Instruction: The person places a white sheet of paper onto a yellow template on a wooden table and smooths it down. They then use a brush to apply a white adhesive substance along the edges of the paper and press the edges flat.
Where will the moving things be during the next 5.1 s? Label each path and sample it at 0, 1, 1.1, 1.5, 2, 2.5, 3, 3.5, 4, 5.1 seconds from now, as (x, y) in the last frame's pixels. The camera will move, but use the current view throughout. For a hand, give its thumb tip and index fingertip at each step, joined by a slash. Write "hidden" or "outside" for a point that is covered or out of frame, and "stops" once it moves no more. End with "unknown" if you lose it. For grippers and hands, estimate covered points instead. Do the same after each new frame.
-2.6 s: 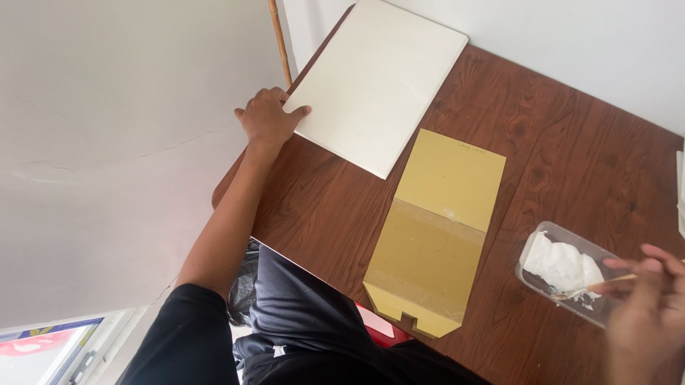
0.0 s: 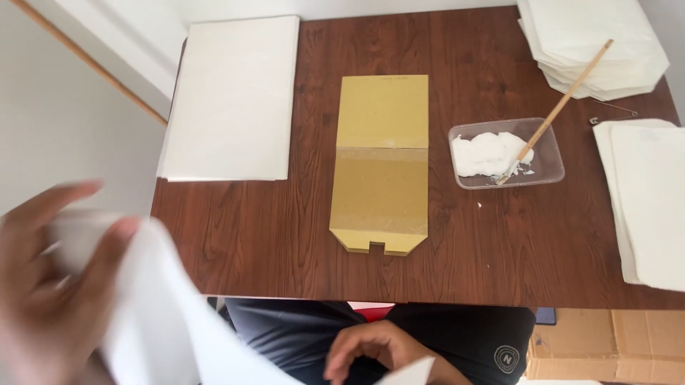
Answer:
white paper sheet: (161, 315) (293, 271) (303, 280) (338, 257) (362, 264) (390, 237) (393, 241) (393, 241) (390, 230) (398, 233)
yellow cardboard template: (381, 160) (384, 143) (387, 136) (409, 120) (400, 177) (385, 190) stops
clear plastic glue tub with brush: (505, 153) (505, 153) (505, 153) (505, 153) (505, 153) (505, 153) (505, 152) (546, 141) stops
left hand: (116, 224)/(76, 190) (220, 217)/(209, 201) (267, 260)/(260, 228) (338, 256)/(330, 215) (375, 217)/(386, 185) (327, 215)/(321, 190) (335, 231)/(323, 193) (336, 230)/(324, 194) (334, 229)/(321, 193) (330, 225)/(313, 192)
right hand: outside/(325, 369) (432, 221)/(425, 211) (440, 207)/(433, 200) (484, 204)/(480, 196) (477, 265)/(467, 262) (484, 271)/(483, 242) (558, 156)/(557, 162) (605, 160)/(620, 162) (473, 216)/(489, 242) (527, 191)/(548, 170)

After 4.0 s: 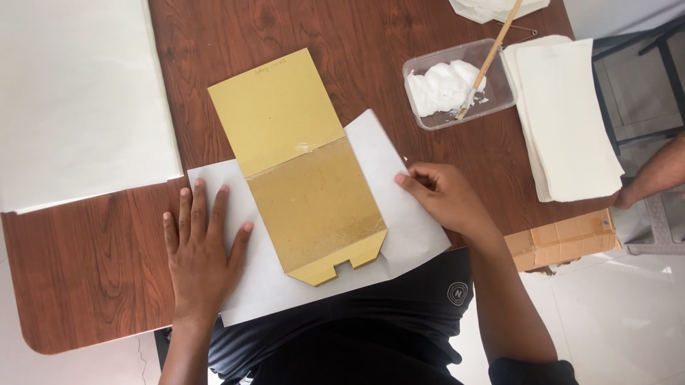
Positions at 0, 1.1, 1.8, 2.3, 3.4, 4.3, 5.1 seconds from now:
white paper sheet: (312, 214) (318, 221) (252, 219) stops
yellow cardboard template: (300, 168) (300, 168) (300, 168) (300, 168) (336, 144) (327, 138) (320, 131)
left hand: (250, 226)/(224, 187) (246, 221)/(216, 186) (159, 175)/(140, 164) (232, 220)/(213, 191) (253, 226)/(227, 179) (275, 229)/(244, 175) (292, 233)/(272, 176)
right hand: (396, 177)/(416, 201) (444, 140)/(460, 113) (404, 183)/(404, 172) (365, 244)/(361, 222) (367, 219)/(361, 197) (343, 263)/(326, 210) (352, 223)/(336, 219)

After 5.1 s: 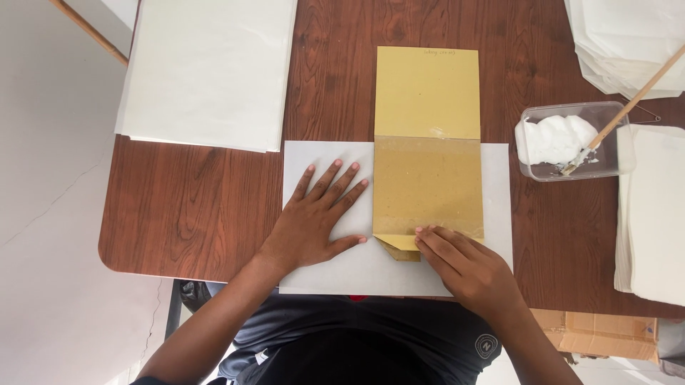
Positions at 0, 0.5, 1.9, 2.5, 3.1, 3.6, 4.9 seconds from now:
white paper sheet: (385, 217) (385, 217) (385, 217) (385, 217) (384, 215) (386, 218) (441, 219)
yellow cardboard template: (427, 153) (424, 158) (424, 155) (426, 153) (428, 153) (427, 152) (425, 131)
left hand: (367, 238)/(367, 180) (365, 238)/(365, 180) (366, 239)/(366, 181) (355, 241)/(354, 189) (288, 275)/(298, 300) (288, 280)/(282, 310) (370, 171)/(377, 151)
right hand: (436, 250)/(420, 241) (431, 261)/(415, 247) (418, 264)/(413, 249) (401, 237)/(406, 184) (399, 238)/(416, 186) (411, 242)/(419, 194) (457, 205)/(464, 178)

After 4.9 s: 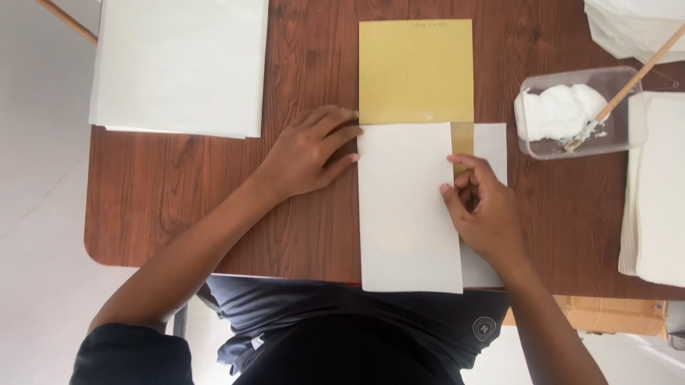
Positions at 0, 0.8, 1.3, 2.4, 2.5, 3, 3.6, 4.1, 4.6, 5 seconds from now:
left hand: (351, 153)/(357, 132) (359, 145)/(356, 132) (360, 147)/(358, 124) (367, 177)/(358, 140) (367, 177)/(359, 141) (368, 179)/(353, 133) (368, 184)/(359, 134) (367, 188)/(361, 131) (372, 201)/(359, 133) (372, 202)/(360, 134)
right hand: (446, 186)/(453, 156) (451, 214)/(443, 213) (423, 235)/(422, 201) (437, 233)/(435, 211) (438, 231)/(436, 209) (442, 227)/(440, 206) (442, 227)/(438, 209) (340, 255)/(355, 199) (361, 296)/(362, 249) (345, 293)/(358, 236)

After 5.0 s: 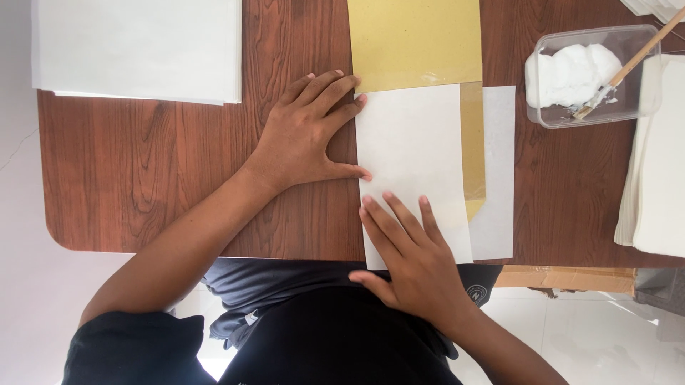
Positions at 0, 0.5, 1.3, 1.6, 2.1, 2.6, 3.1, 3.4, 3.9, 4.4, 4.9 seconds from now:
white paper sheet: (426, 173) (422, 171) (421, 177) (426, 179) (421, 178) (424, 178) (421, 176) (422, 179) (426, 181) (433, 189) (436, 186)
left hand: (374, 178)/(360, 101) (376, 176)/(360, 102) (367, 141)/(358, 105) (351, 121)/(353, 113) (373, 183)/(356, 100) (374, 184)/(359, 100) (364, 184)/(359, 108) (364, 181)/(361, 105) (367, 181)/(363, 103) (426, 196)/(449, 116) (423, 200)/(444, 116)
right hand: (347, 277)/(360, 216) (341, 298)/(356, 239) (323, 314)/(344, 253) (320, 206)/(353, 160) (331, 292)/(361, 238) (350, 289)/(368, 250) (405, 207)/(438, 162) (404, 166)/(438, 117) (417, 150)/(441, 100) (430, 150)/(449, 106) (505, 266)/(519, 255)

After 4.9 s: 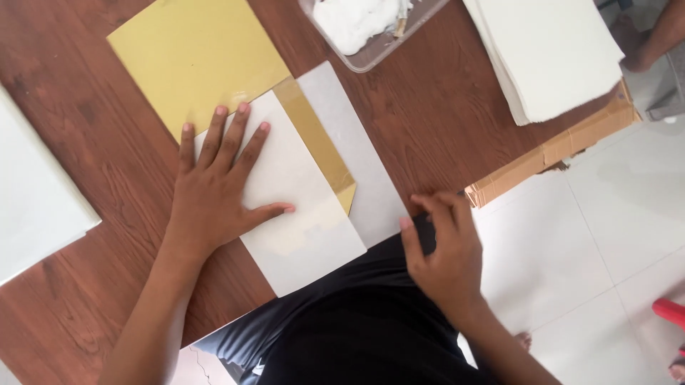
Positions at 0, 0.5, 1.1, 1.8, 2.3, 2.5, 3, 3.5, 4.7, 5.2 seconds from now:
white paper sheet: (302, 184) (284, 196) (274, 200) (271, 206) (264, 207) (265, 207) (267, 204) (268, 200) stops
left hand: (297, 204)/(263, 119) (290, 231)/(260, 130) (299, 242)/(255, 129) (292, 238)/(255, 133) (293, 219)/(262, 140) (297, 214)/(259, 139) (299, 198)/(258, 131) (300, 195)/(253, 123) (296, 186)/(259, 121) (299, 185)/(256, 110)
right hand: (407, 217)/(418, 196) (387, 239)/(385, 245) (355, 238)/(366, 243) (326, 157)/(335, 159) (293, 166)/(296, 172) (290, 164)/(296, 172) (288, 149)/(293, 159) (282, 146)/(289, 158) (280, 147)/(285, 155) (278, 152)/(285, 161)

